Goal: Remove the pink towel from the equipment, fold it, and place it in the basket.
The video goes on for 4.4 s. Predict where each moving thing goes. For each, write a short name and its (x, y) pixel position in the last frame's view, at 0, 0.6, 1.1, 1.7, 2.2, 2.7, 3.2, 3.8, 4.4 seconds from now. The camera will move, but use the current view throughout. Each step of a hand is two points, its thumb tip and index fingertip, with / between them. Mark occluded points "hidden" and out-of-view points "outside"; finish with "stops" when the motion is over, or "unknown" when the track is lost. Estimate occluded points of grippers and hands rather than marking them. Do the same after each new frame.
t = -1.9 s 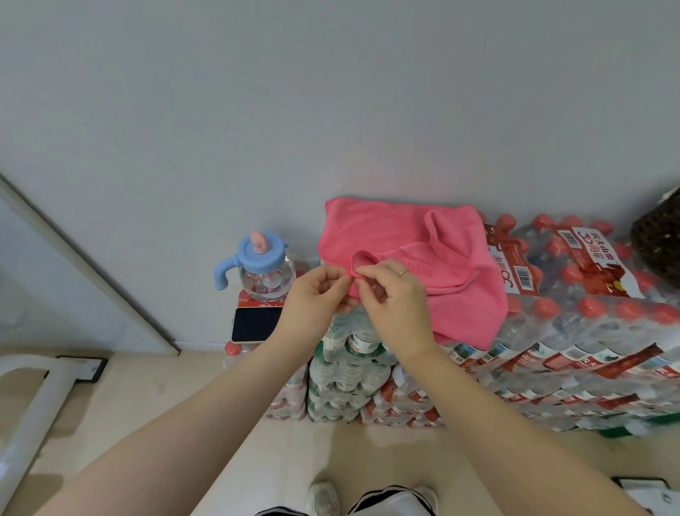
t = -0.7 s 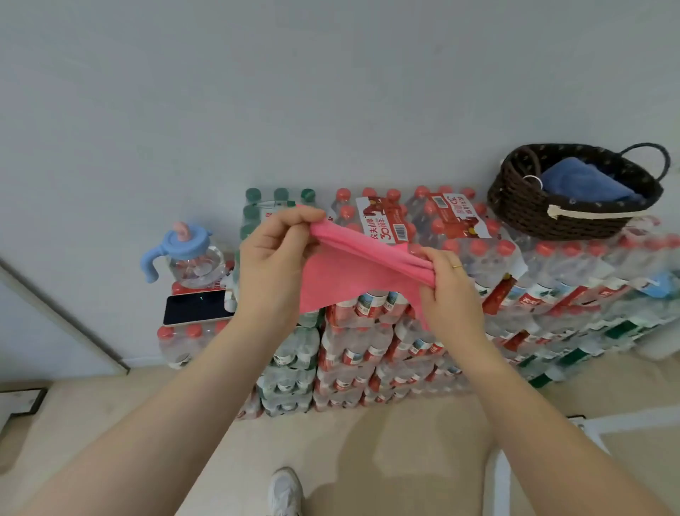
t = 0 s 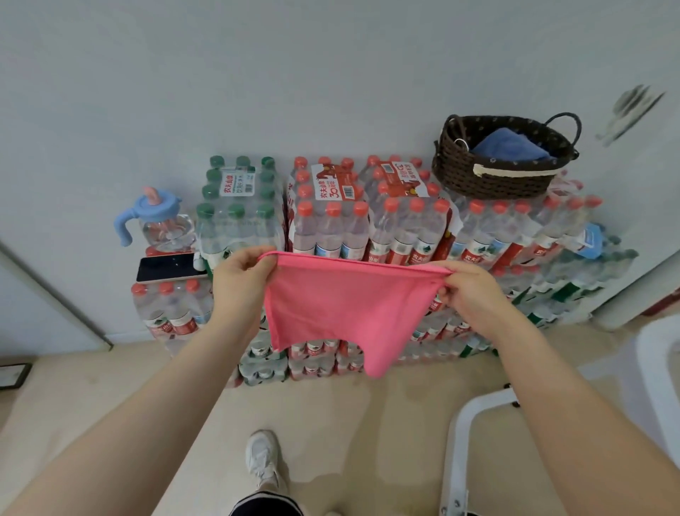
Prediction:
pink towel: (348, 303) (353, 275) (327, 194) (325, 197) (323, 194) (328, 198) (330, 194) (324, 174) (323, 185)
left hand: (272, 256)/(277, 247) (268, 235)/(277, 230) (273, 157)/(272, 148) (269, 153)/(257, 142) (267, 227)/(266, 232) (273, 230)/(275, 232) (271, 229)/(282, 217) (272, 153)/(274, 153) (270, 151)/(274, 161)
right hand: (447, 283)/(416, 272) (433, 221)/(426, 212) (383, 149)/(379, 142) (359, 149)/(361, 143) (388, 225)/(384, 230) (394, 224)/(393, 227) (413, 226)/(404, 215) (385, 153)/(382, 159) (377, 157)/(376, 167)

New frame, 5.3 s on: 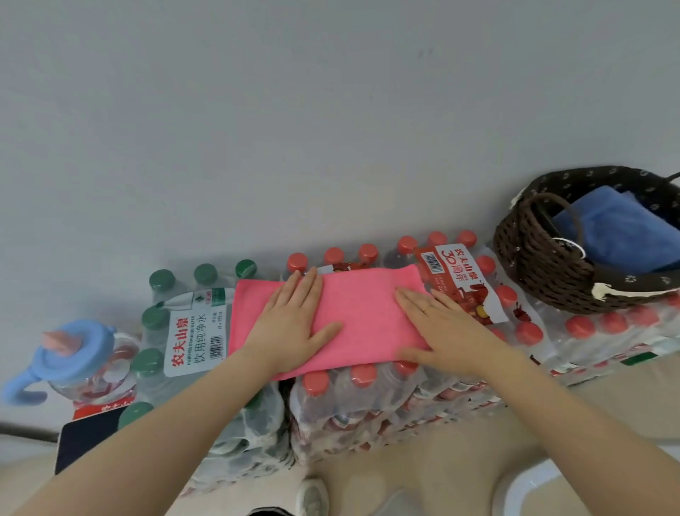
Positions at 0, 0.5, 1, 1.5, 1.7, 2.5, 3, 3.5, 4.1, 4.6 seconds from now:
pink towel: (340, 319) (333, 324) (323, 324) (318, 325) (323, 324) (307, 324) (288, 326) (282, 318) (307, 306) (345, 311)
left hand: (344, 326)/(320, 271) (411, 340)/(390, 281) (397, 337)/(393, 284) (358, 278)/(372, 284) (367, 294)/(359, 302) (315, 277)/(309, 277) (274, 296)/(254, 277) (277, 279)/(256, 284) (309, 299)/(306, 281) (344, 299)/(348, 280)
right hand: (393, 354)/(393, 286) (422, 302)/(432, 275) (410, 300)/(389, 268) (370, 296)/(386, 271) (395, 318)/(418, 273) (332, 304)/(321, 284) (296, 322)/(312, 269) (307, 313)/(310, 268) (302, 314)/(316, 280) (344, 293)/(354, 300)

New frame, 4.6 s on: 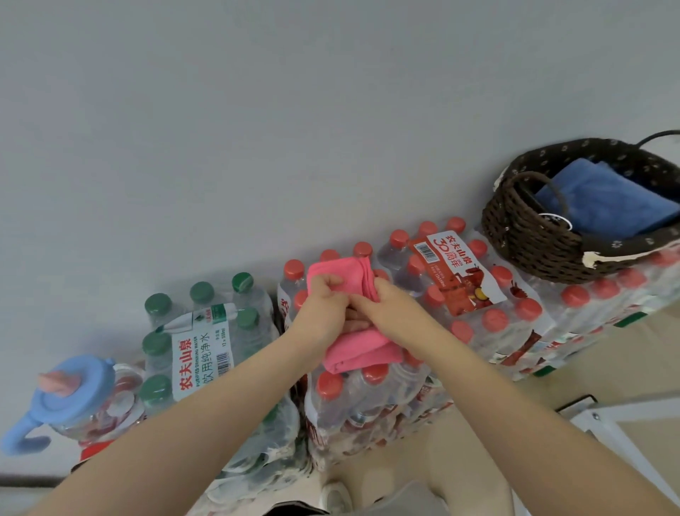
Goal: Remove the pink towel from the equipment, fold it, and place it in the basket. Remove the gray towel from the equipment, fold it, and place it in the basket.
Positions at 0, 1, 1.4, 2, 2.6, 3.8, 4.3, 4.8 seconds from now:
pink towel: (351, 311) (439, 262) (599, 173) (586, 201) (569, 211) (598, 199) stops
left hand: (347, 300)/(348, 281) (407, 270)/(417, 219) (579, 169)/(575, 151) (571, 189)/(572, 165) (561, 178)/(551, 161) (547, 161)/(510, 182) outside unknown
right hand: (346, 293)/(356, 299) (445, 251)/(429, 255) outside/(635, 154) (624, 208)/(629, 184) (605, 239)/(598, 217) (557, 172)/(537, 180) outside unknown

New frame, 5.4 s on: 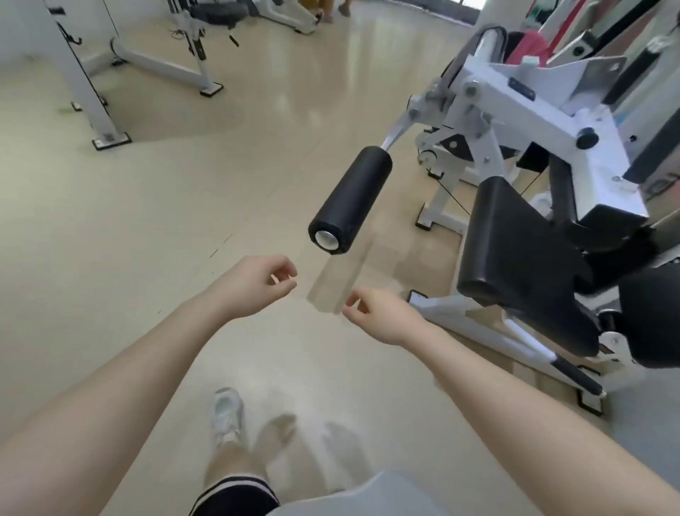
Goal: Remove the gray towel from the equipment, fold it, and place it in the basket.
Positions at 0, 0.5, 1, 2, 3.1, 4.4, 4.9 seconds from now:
gray towel: (463, 62) (463, 62) (463, 62) (469, 64) (318, 113) outside hidden
left hand: (295, 276)/(297, 275) (225, 113)/(233, 118) (325, 56)/(330, 63) (461, 19)/(472, 22) (320, 53)/(325, 58) outside unknown
right hand: (345, 305)/(348, 305) (267, 131)/(268, 141) (350, 79)/(348, 86) (493, 14)/(503, 20) (315, 75)/(334, 69) outside unknown

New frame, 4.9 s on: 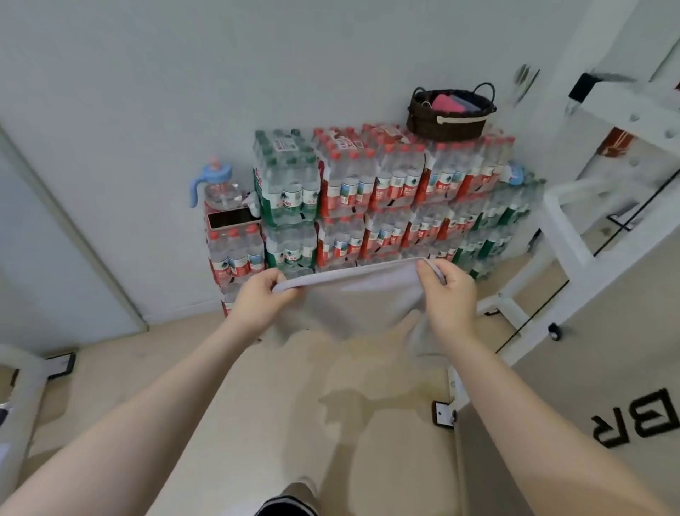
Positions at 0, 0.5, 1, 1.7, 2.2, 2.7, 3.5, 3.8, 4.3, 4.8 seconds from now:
gray towel: (356, 301) (338, 194) (332, 139) (336, 147) (343, 148) (349, 134) (325, 128) (329, 134) (342, 125) (370, 139)
left hand: (296, 286)/(281, 294) (307, 158)/(290, 162) (296, 103)/(286, 108) (361, 134)/(367, 134) (373, 121)/(368, 123) (310, 121)/(309, 125) (249, 100)/(250, 101) (256, 145)/(261, 159) (279, 157)/(277, 159) (374, 149)/(366, 149)
right hand: (420, 259)/(437, 287) (404, 150)/(403, 164) (382, 104)/(377, 105) (375, 131)/(378, 133) (400, 111)/(394, 117) (326, 116)/(322, 119) (289, 133)/(286, 126) (287, 142)/(286, 134) (324, 146)/(320, 147) (410, 173)/(409, 175)

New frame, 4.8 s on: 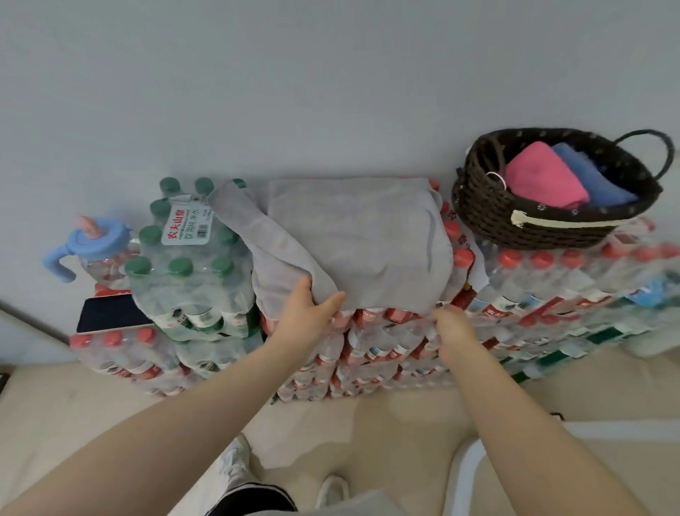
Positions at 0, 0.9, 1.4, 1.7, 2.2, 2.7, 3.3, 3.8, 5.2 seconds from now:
gray towel: (351, 245) (321, 237) (317, 240) (317, 239) (320, 242) (295, 323) outside (279, 453) (330, 237)
left hand: (340, 287)/(331, 275) (323, 273)/(329, 277) (322, 274)/(328, 279) (324, 279)/(331, 282) (330, 279)/(337, 288) (221, 259)/(217, 278) (29, 489)/(32, 487) (137, 394)/(135, 401) (259, 205)/(246, 193)
right hand: (426, 309)/(426, 306) (339, 285)/(323, 267) (329, 283)/(328, 279) (335, 290)/(331, 279) (339, 285)/(328, 268) (341, 319)/(334, 310) (393, 469)/(382, 448) (417, 395)/(411, 383) (391, 205)/(383, 197)

